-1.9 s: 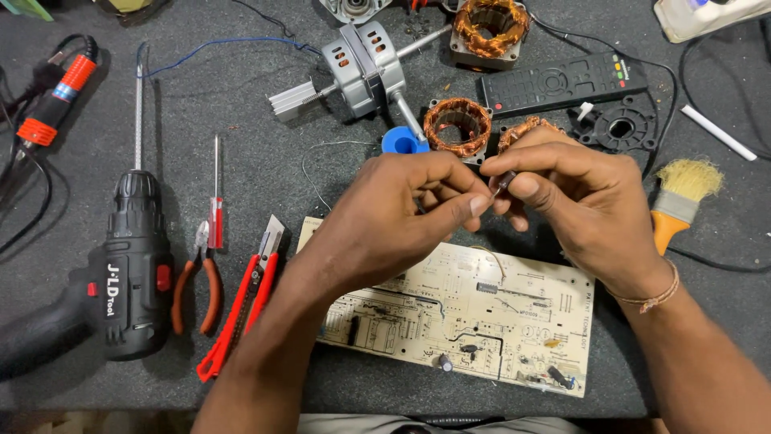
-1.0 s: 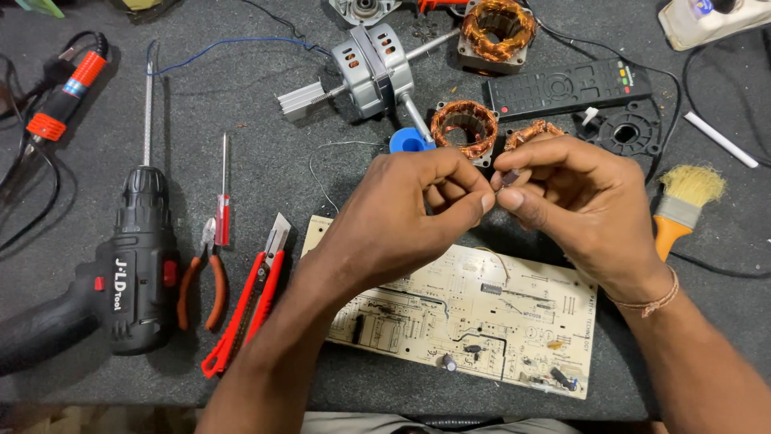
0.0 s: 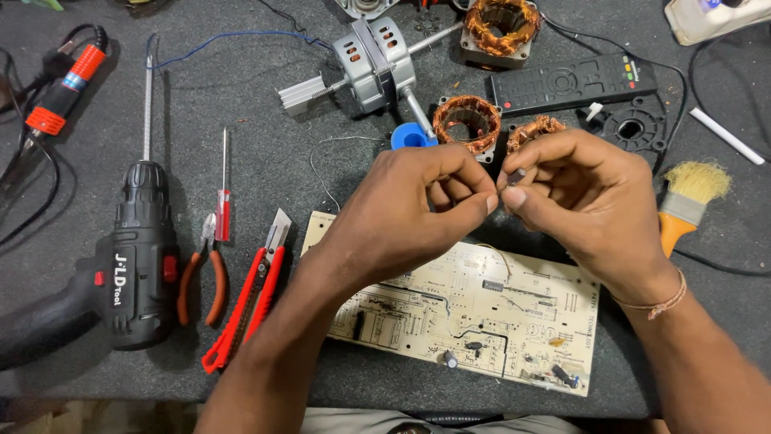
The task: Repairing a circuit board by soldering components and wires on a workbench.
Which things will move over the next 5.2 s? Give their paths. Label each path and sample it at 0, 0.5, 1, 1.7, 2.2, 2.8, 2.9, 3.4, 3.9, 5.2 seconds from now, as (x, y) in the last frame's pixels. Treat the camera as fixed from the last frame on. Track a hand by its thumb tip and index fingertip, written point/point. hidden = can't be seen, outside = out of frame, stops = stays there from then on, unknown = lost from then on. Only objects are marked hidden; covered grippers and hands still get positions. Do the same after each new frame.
small dark capacitor with wire leads: (516, 177) (515, 178) (514, 176) (507, 172) (503, 181) (502, 179) (503, 181) (508, 183) (507, 178) (498, 190)
left hand: (490, 202)/(489, 211) (495, 204)/(484, 214) (486, 206)/(482, 215) (491, 201)/(471, 213) (487, 202)/(461, 212) (482, 209)/(470, 219) (483, 211)/(469, 220) (477, 213)/(469, 216) (480, 218)/(469, 223) (488, 208)/(479, 217)
right hand: (504, 194)/(513, 168) (502, 194)/(511, 171) (502, 195)/(507, 170) (494, 195)/(503, 155) (491, 196)/(509, 158) (506, 188)/(494, 164) (507, 187)/(499, 169) (508, 182)/(501, 183) (508, 175)/(502, 171) (492, 194)/(501, 189)

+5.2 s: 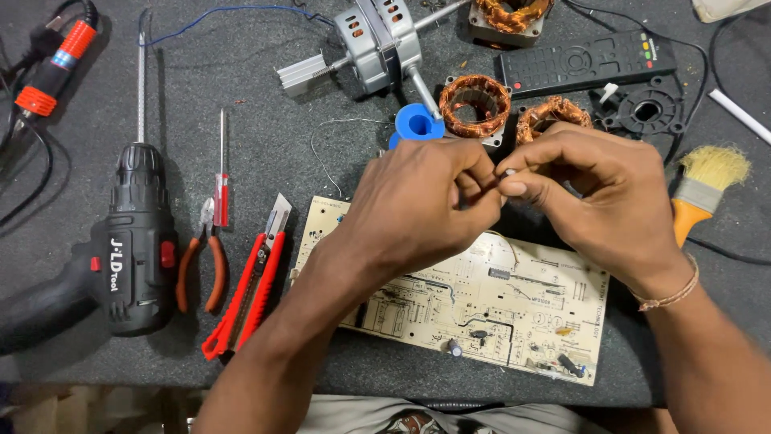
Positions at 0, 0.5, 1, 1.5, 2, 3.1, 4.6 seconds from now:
small dark capacitor with wire leads: (507, 175) (517, 179) (509, 261) (504, 282) (500, 301) (507, 292) (505, 302)
left hand: (496, 193)/(486, 202) (522, 198)/(491, 217) (494, 281)/(487, 271) (476, 290)/(468, 292) (464, 288)/(469, 300) (480, 304)/(480, 292) (465, 288)/(450, 293)
right hand: (501, 179)/(510, 174) (507, 189)/(512, 184) (511, 274)/(500, 260) (506, 302)/(490, 286) (506, 315)/(487, 301) (510, 306)/(497, 294) (513, 320)/(499, 300)

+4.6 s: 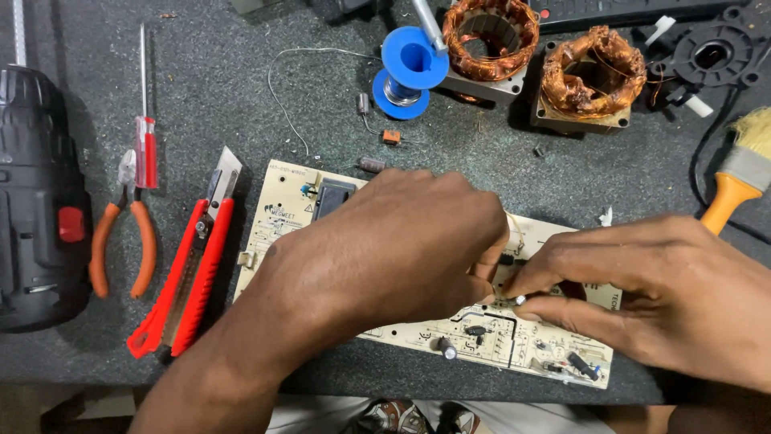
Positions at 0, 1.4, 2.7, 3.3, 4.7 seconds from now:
cream and green circuit board: (436, 274) (436, 274) (436, 274) (439, 277) (475, 238)
small dark capacitor with wire leads: (519, 300) (523, 301) hidden hidden (565, 239)
left hand: (469, 279)/(451, 287) (486, 286)/(480, 282) (460, 285)/(490, 285) (465, 352)/(477, 306) (497, 293)/(358, 295)
right hand: (527, 322)/(510, 296) (528, 325)/(509, 301) (529, 326)/(486, 298) (524, 316)/(514, 310) (578, 250)/(571, 255)

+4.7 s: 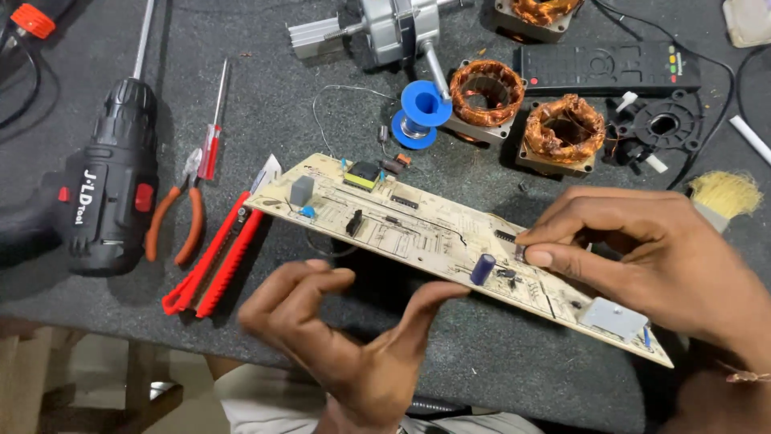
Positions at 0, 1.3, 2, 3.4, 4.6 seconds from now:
cream and green circuit board: (452, 247) (448, 261) (440, 243) (444, 238) (438, 239)
small dark capacitor with wire leads: (520, 252) (516, 273) hidden hidden hidden
left hand: (461, 287)/(350, 273) (471, 313)/(458, 356) (493, 302)/(483, 305) (488, 302)/(484, 311) (481, 315)/(487, 312)
right hand: (528, 260)/(526, 266) (523, 275)/(513, 269) (552, 404)/(526, 272) (595, 328)/(534, 257) (587, 302)/(521, 236)

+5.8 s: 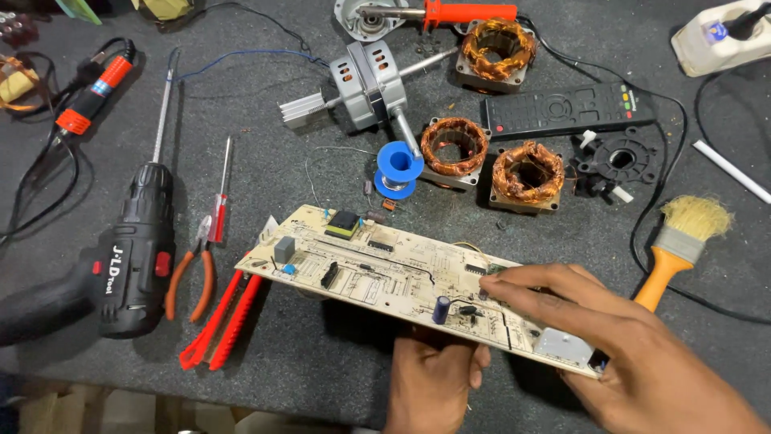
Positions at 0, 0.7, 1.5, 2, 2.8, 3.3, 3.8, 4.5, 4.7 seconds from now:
cream and green circuit board: (424, 285) (420, 314) (427, 310) (419, 325) (405, 347) (401, 354) stops
left hand: (463, 338)/(483, 343) (466, 369)/(465, 368) (469, 363)/(469, 351) (453, 381)/(449, 370) (448, 401)/(444, 397) (452, 402)/(442, 411) (449, 413)/(447, 413) (432, 407)/(432, 413) (438, 405)/(433, 408)
right hand: (588, 360)/(485, 288) (531, 373)/(484, 321) (529, 378)/(485, 337) (516, 404)/(473, 355) (502, 428)/(454, 361) (501, 431)/(456, 374) (504, 432)/(457, 375) stops

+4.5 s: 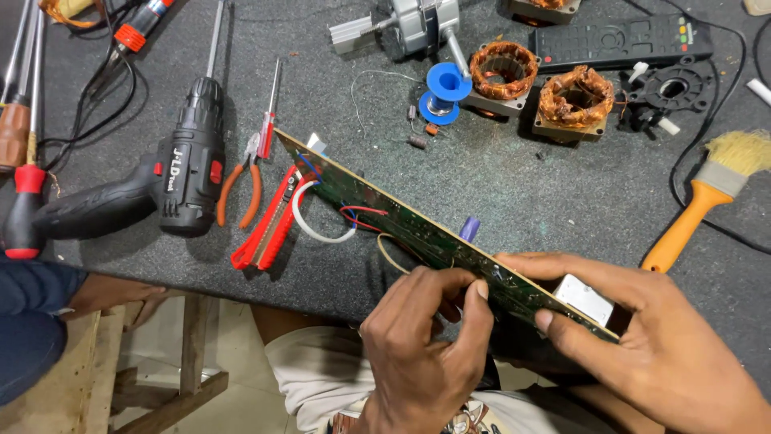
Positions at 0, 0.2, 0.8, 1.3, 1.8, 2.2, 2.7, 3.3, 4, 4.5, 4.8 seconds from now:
left hand: (476, 280)/(475, 286) (479, 283)/(474, 287) (475, 294)/(477, 293) (476, 297)/(473, 294) (470, 282)/(466, 290) (471, 288)/(472, 294) (488, 306)/(485, 306) (460, 291)/(462, 280) (470, 284)/(470, 289) (456, 322)/(479, 280) (483, 303)/(481, 278)

